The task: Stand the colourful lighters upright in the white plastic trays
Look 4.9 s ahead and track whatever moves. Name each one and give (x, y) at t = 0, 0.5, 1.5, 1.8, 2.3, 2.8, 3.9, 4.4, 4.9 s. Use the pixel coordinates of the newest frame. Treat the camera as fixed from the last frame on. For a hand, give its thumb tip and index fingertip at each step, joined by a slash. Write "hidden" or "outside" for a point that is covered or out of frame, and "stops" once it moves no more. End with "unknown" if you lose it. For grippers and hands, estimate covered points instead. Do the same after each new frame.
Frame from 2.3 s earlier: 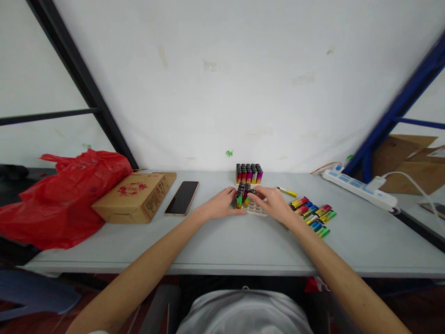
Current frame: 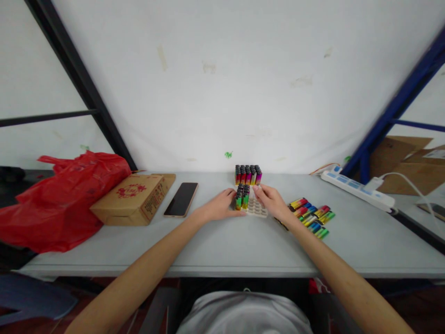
white and gold lighter: (259, 190) (258, 193) (252, 203) (247, 204) stops
pile of colourful lighters: (311, 217) (311, 217) (311, 217) (311, 217) (311, 217) (299, 216) (285, 204) stops
right hand: (253, 187)/(258, 198) (250, 192)/(260, 203) (249, 195)/(258, 205) (245, 200)/(253, 208) (243, 202)/(253, 208) (289, 226)/(288, 203) (277, 194)/(276, 194) (284, 191)/(281, 184) (285, 195)/(284, 194)

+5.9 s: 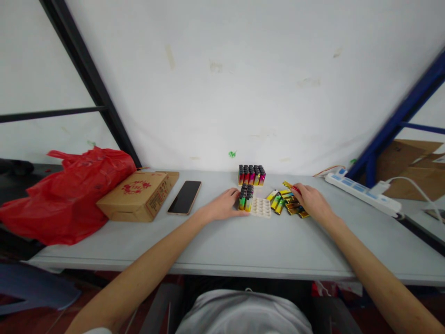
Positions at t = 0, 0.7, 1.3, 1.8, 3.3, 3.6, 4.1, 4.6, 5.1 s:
red and gold lighter: (292, 187) (271, 183) (266, 195) (267, 195) (255, 197) stops
red and gold lighter: hidden hidden (301, 198) (301, 198) (301, 198) (301, 198) (301, 198) (301, 189) (277, 186)
right hand: (291, 189)/(292, 191) (268, 171)/(265, 179) (262, 182)/(267, 200) (261, 184)/(267, 200) (251, 197)/(250, 194) (257, 195)/(252, 192) (305, 197)/(295, 192) (296, 190)/(298, 189) (279, 177)/(277, 181)

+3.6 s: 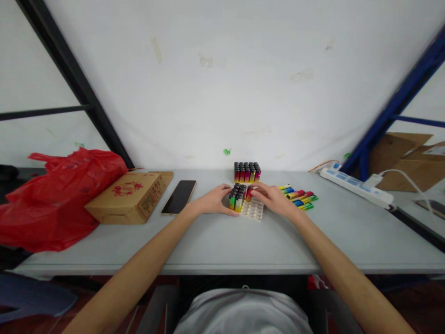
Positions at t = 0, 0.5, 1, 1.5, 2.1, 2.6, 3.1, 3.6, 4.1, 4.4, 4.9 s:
red and gold lighter: (296, 194) (296, 194) (296, 185) (271, 183) (272, 188) (263, 193) (262, 191) (259, 192) (249, 198) stops
right hand: (252, 193)/(247, 189) (301, 193)/(291, 188) (292, 186)/(293, 185) (274, 173)/(272, 178) (270, 174)/(274, 193) (259, 185)/(266, 200) (263, 178)/(258, 195) (253, 190)/(256, 193) (249, 193)/(255, 197) (248, 195)/(255, 200) (271, 192)/(266, 189)

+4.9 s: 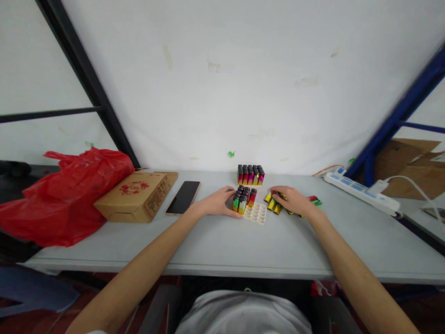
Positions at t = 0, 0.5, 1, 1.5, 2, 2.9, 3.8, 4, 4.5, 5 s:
white and gold lighter: (269, 197) (265, 193) (267, 189) (268, 188) (267, 191) (265, 191) (254, 203) stops
right hand: (274, 194)/(269, 192) (259, 197)/(263, 186) (264, 186)/(265, 174) (264, 182)/(261, 183) (257, 188)/(270, 202) (257, 190)/(257, 193) (252, 200)/(258, 205) (249, 203)/(254, 205) (276, 197)/(272, 193) (267, 204)/(265, 192)

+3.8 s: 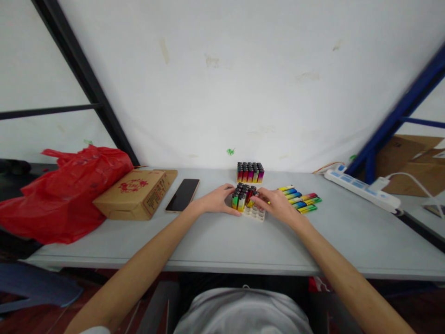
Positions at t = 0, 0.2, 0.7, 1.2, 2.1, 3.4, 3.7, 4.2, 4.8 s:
green and gold lighter: (271, 201) (271, 201) (271, 201) (274, 198) (268, 190) (268, 194) (269, 193) (263, 197) (252, 203)
right hand: (252, 198)/(257, 203) (248, 201)/(254, 203) (275, 195)/(272, 191) (266, 202)/(264, 190) (265, 191)/(262, 189) (258, 192)/(270, 203) (259, 191)/(269, 202) (259, 190)/(260, 194) (249, 205)/(253, 207)

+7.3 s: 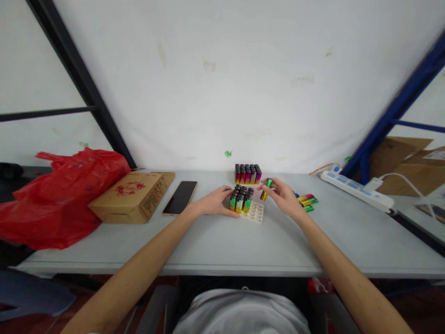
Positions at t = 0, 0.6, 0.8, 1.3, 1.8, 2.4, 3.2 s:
green and gold lighter: (266, 189) (268, 191) (269, 195) (266, 191) (255, 203) (249, 206) (248, 206)
right hand: (263, 186)/(262, 184) (257, 187)/(268, 200) (258, 191)/(269, 202) (257, 188)/(261, 197) (253, 199)/(254, 202) (248, 208)/(260, 214) (271, 193)/(277, 189)

